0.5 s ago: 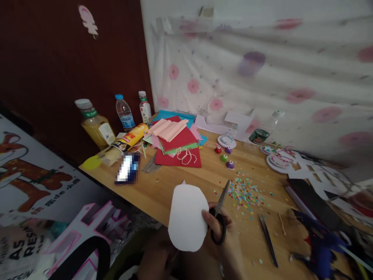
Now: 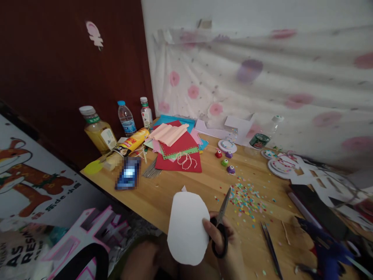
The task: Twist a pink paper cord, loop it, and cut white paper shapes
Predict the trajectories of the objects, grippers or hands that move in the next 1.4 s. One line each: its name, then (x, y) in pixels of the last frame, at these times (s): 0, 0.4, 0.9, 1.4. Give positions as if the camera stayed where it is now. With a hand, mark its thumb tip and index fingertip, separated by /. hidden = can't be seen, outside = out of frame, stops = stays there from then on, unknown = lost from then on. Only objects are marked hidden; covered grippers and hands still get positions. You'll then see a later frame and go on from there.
white paper cutout: (188, 228) (181, 220) (176, 192) (184, 202)
black-handled scissors: (220, 222) (211, 219) (207, 219) (212, 226)
right hand: (204, 219)/(204, 220) (199, 212)/(198, 215) (193, 218)/(194, 218) (198, 230)/(199, 232)

